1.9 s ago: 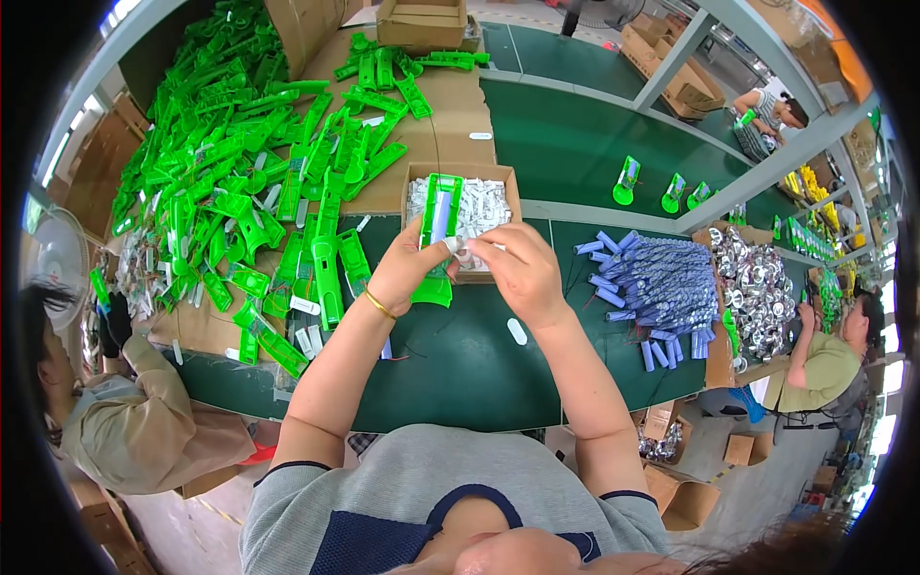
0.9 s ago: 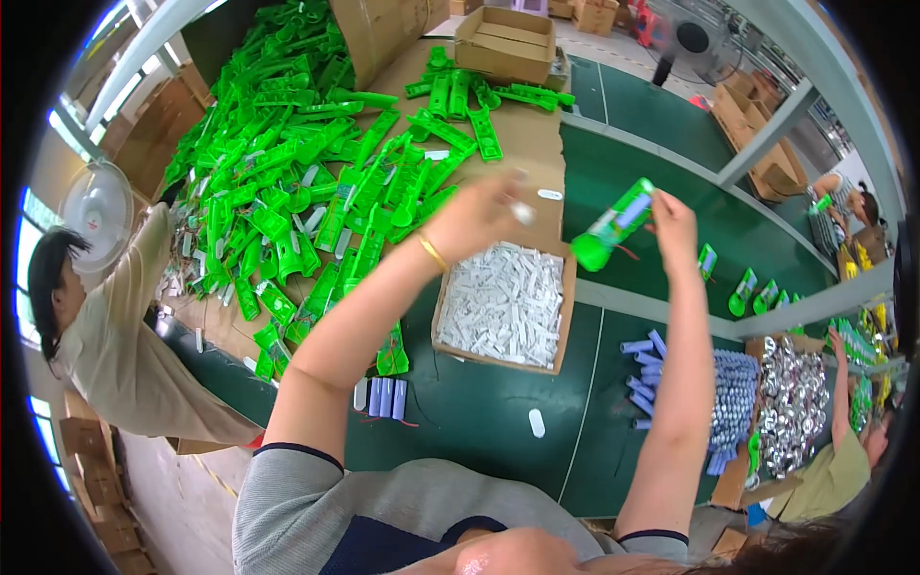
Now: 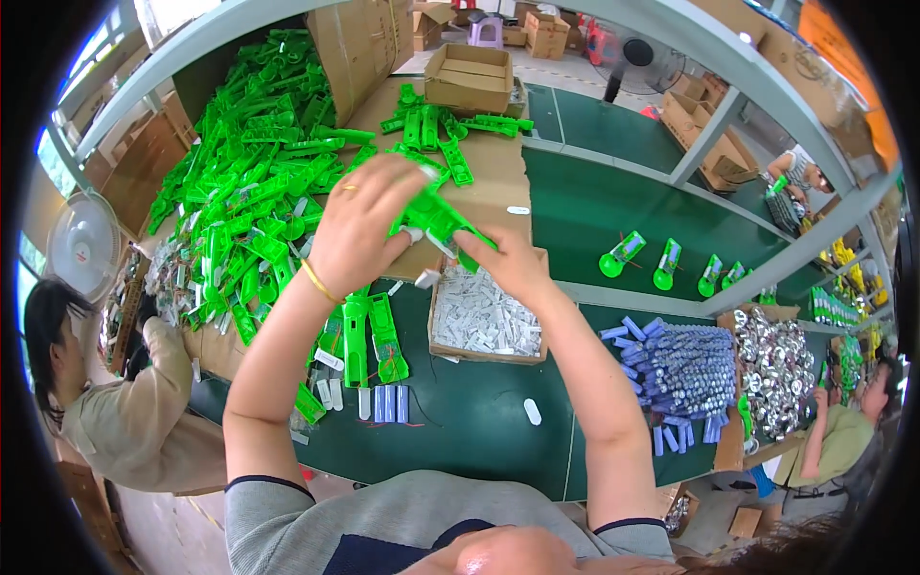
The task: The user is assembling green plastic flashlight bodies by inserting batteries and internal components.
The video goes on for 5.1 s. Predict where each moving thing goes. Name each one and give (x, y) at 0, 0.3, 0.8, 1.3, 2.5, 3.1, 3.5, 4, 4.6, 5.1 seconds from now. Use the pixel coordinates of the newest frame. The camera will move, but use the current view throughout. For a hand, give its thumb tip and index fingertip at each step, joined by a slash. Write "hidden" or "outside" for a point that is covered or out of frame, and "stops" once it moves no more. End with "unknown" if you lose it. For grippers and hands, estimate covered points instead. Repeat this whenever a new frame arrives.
green flashlight body: (438, 220) (447, 249) (450, 294) (483, 317) (487, 333) (459, 335) (469, 340) (470, 366) (454, 357) (452, 354)
blue battery with wires: hidden hidden hidden hidden hidden hidden (546, 334) (477, 371) (462, 360) (460, 356)
left hand: (406, 226)/(426, 175) (445, 291)/(456, 246) (443, 327)/(451, 306) (467, 351)/(462, 316) (484, 362)/(475, 324) (465, 355)/(474, 345) (473, 368)/(481, 344) (465, 398)/(482, 363) (460, 386)/(453, 352) (453, 385)/(447, 345)
right hand: (451, 249)/(450, 243) (481, 285)/(444, 281) (538, 324)/(532, 315) (506, 318)/(508, 297) (496, 351)/(519, 319) (589, 338)/(588, 326) (552, 343)/(559, 324) (479, 375)/(488, 354) (456, 367)/(463, 343) (460, 360)/(467, 336)

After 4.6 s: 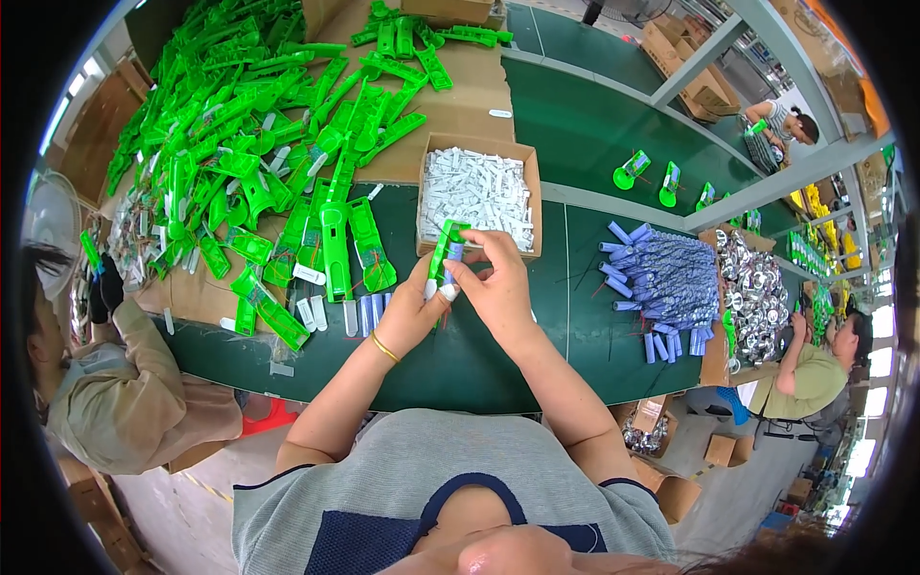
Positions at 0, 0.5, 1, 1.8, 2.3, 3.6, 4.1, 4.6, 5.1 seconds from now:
green flashlight body: (443, 262) (440, 258) (408, 246) (425, 213) (471, 217) (631, 178) stops
green flashlight body: hidden hidden hidden hidden hidden (432, 187) (437, 214) (452, 259) (410, 285)
blue battery with wires: (453, 263) (450, 258) (409, 237) (430, 207) (480, 220) (636, 172) stops
left hand: (454, 288)/(445, 253) (447, 288)/(438, 245) (416, 259)/(421, 242) (431, 221)/(430, 208) (479, 242)/(476, 216) (391, 182)/(424, 144) (447, 253)/(431, 203) (456, 277)/(456, 243) (410, 297)/(413, 261)
right hand: (452, 265)/(459, 240) (456, 258)/(462, 232) (444, 220)/(443, 196) (487, 194)/(487, 181) (503, 197)/(507, 193) (446, 192)/(438, 196) (487, 254)/(498, 219) (467, 289)/(472, 270) (435, 276)/(431, 255)

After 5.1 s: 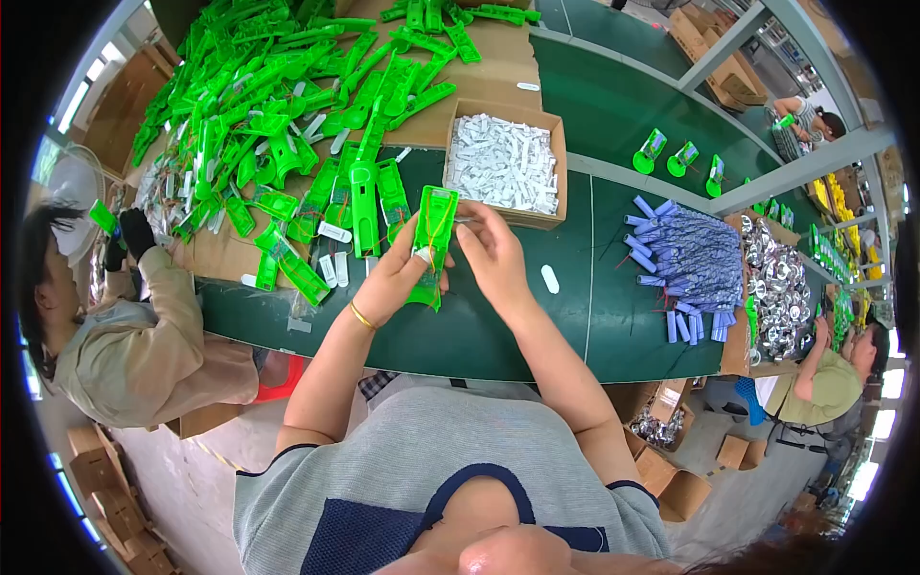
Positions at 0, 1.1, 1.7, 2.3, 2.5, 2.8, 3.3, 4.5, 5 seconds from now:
green flashlight body: (433, 241) (347, 250) (374, 226) (439, 231) (455, 230) (467, 229) (434, 208) (502, 170) (531, 139)
blue battery with wires: (411, 267) (411, 267) (409, 261) (466, 239) (471, 237) (472, 233) (438, 196) (511, 170) (544, 120)
small white plastic clip: hidden hidden hidden hidden hidden hidden hidden (522, 149) (550, 106)
left hand: (432, 252)/(436, 219) (359, 261)/(349, 235) (386, 253)/(372, 216) (440, 260)/(433, 209) (454, 264)/(452, 208) (467, 263)/(469, 209) (439, 207)/(441, 192) (504, 189)/(499, 158) (537, 136)/(536, 119)
right hand: (457, 231)/(455, 211) (409, 275)/(413, 257) (404, 270)/(422, 262) (461, 240)/(473, 207) (461, 235)/(481, 214) (472, 231)/(485, 215) (487, 173)/(490, 159) (532, 158)/(536, 149) (558, 97)/(554, 92)

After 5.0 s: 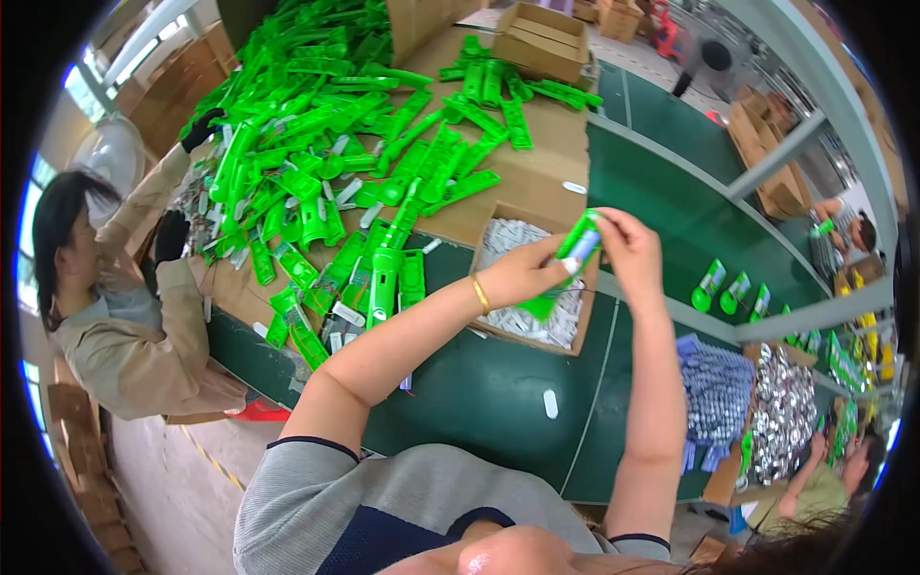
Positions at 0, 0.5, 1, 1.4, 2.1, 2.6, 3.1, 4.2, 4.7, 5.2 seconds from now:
green flashlight body: (565, 262) (667, 259) (681, 277) stops
green flashlight body: (461, 190) (461, 190) (491, 192) (502, 278) (491, 293) (503, 312) (517, 326) (485, 325) (479, 332) (433, 330)
blue battery with wires: (582, 247) (677, 254) (692, 276) stops
left hand: (570, 266)/(575, 242) (423, 210)/(415, 189) (473, 214)/(478, 185) (499, 297)/(521, 280) (476, 320)/(489, 290) (490, 341)/(496, 308) (509, 359)/(511, 330) (480, 341)/(485, 306) (482, 366)/(484, 320) (430, 353)/(432, 321)
right hand: (603, 219)/(600, 211) (694, 229)/(698, 221) (517, 193)/(535, 179) (527, 261)/(535, 202) (577, 332)/(582, 314) (550, 307)/(559, 281) (597, 303)/(599, 286) (494, 366)/(501, 360) (505, 358)/(508, 346) (444, 381)/(447, 364)

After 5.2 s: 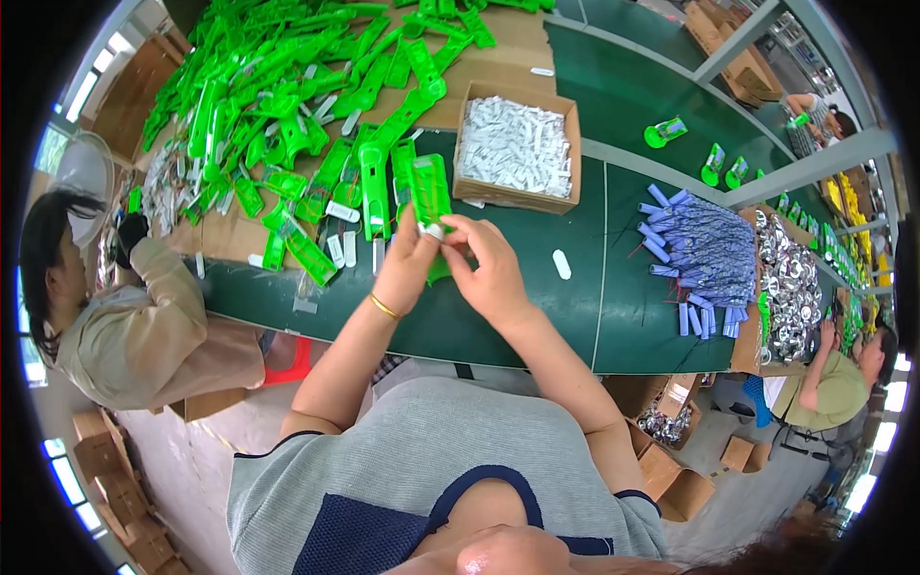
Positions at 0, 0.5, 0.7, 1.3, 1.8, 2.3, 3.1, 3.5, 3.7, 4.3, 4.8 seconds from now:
green flashlight body: (430, 208) (366, 218) (390, 207) (485, 213) (440, 192) (462, 184) (534, 146) (546, 121) (589, 98) (656, 134) (656, 134)
green flashlight body: (402, 175) (402, 175) (402, 175) (402, 175) (402, 175) (402, 175) (402, 175) (402, 175) (402, 175) (402, 175) (438, 176)
blue battery with wires: (417, 251) (424, 250) (473, 257) (496, 208) (446, 176) (467, 176) (545, 142) (562, 112) (605, 84) (643, 113) (665, 131)
small white plastic clip: hidden hidden hidden hidden hidden (528, 167) (561, 123) hidden hidden hidden hidden
left hand: (431, 227)/(428, 198) (374, 232)/(368, 204) (399, 229)/(393, 196) (484, 236)/(490, 194) (447, 186)/(454, 184) (469, 189)/(471, 178) (539, 159)/(537, 139) (556, 132)/(554, 118) (537, 98)/(534, 71) (398, 193)/(415, 169) (425, 182)/(407, 141)
right hand: (450, 247)/(450, 223) (436, 262)/(439, 241) (478, 266)/(485, 256) (490, 222)/(509, 188) (517, 160)/(523, 154) (519, 169)/(521, 161) (573, 130)/(577, 125) (574, 93)/(582, 87) (621, 68)/(617, 64) (598, 74)/(598, 58) (444, 225)/(451, 203)

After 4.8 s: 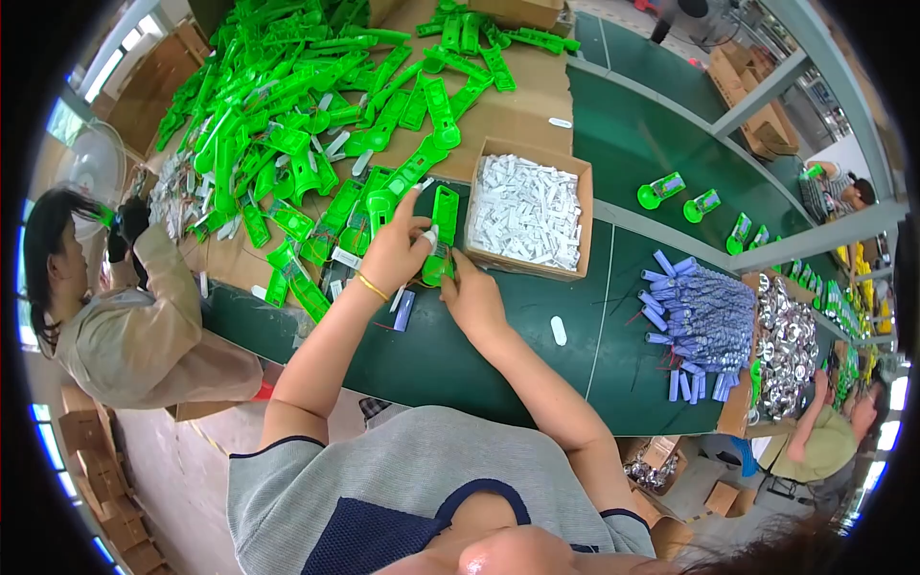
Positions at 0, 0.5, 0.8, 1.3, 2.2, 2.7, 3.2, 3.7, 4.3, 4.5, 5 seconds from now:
green flashlight body: (440, 236) (466, 235) (444, 215) (520, 254) (534, 259) (534, 273) (521, 277) (556, 296) (518, 275) (404, 246) (364, 257)
blue battery with wires: (404, 310) (404, 310) (404, 310) (404, 310) (404, 310) (404, 310) (404, 310) (404, 310) (404, 310) (404, 310) (439, 307)
left hand: (427, 238)/(412, 192) (463, 229)/(481, 197) (451, 225)/(459, 191) (499, 268)/(495, 229) (510, 258)/(523, 229) (510, 261)/(519, 230) (512, 275)/(513, 235) (529, 297)/(528, 247) (497, 281)/(499, 242) (408, 255)/(411, 232) (371, 265)/(372, 237)
right hand: (443, 281)/(452, 259) (453, 310)/(444, 291) (527, 318)/(524, 303) (549, 251)/(554, 228) (564, 259)/(558, 234) (527, 284)/(557, 251) (592, 325)/(598, 274) (548, 295)/(585, 261) (506, 303)/(518, 276) (470, 298)/(467, 274) (444, 316)/(440, 303)

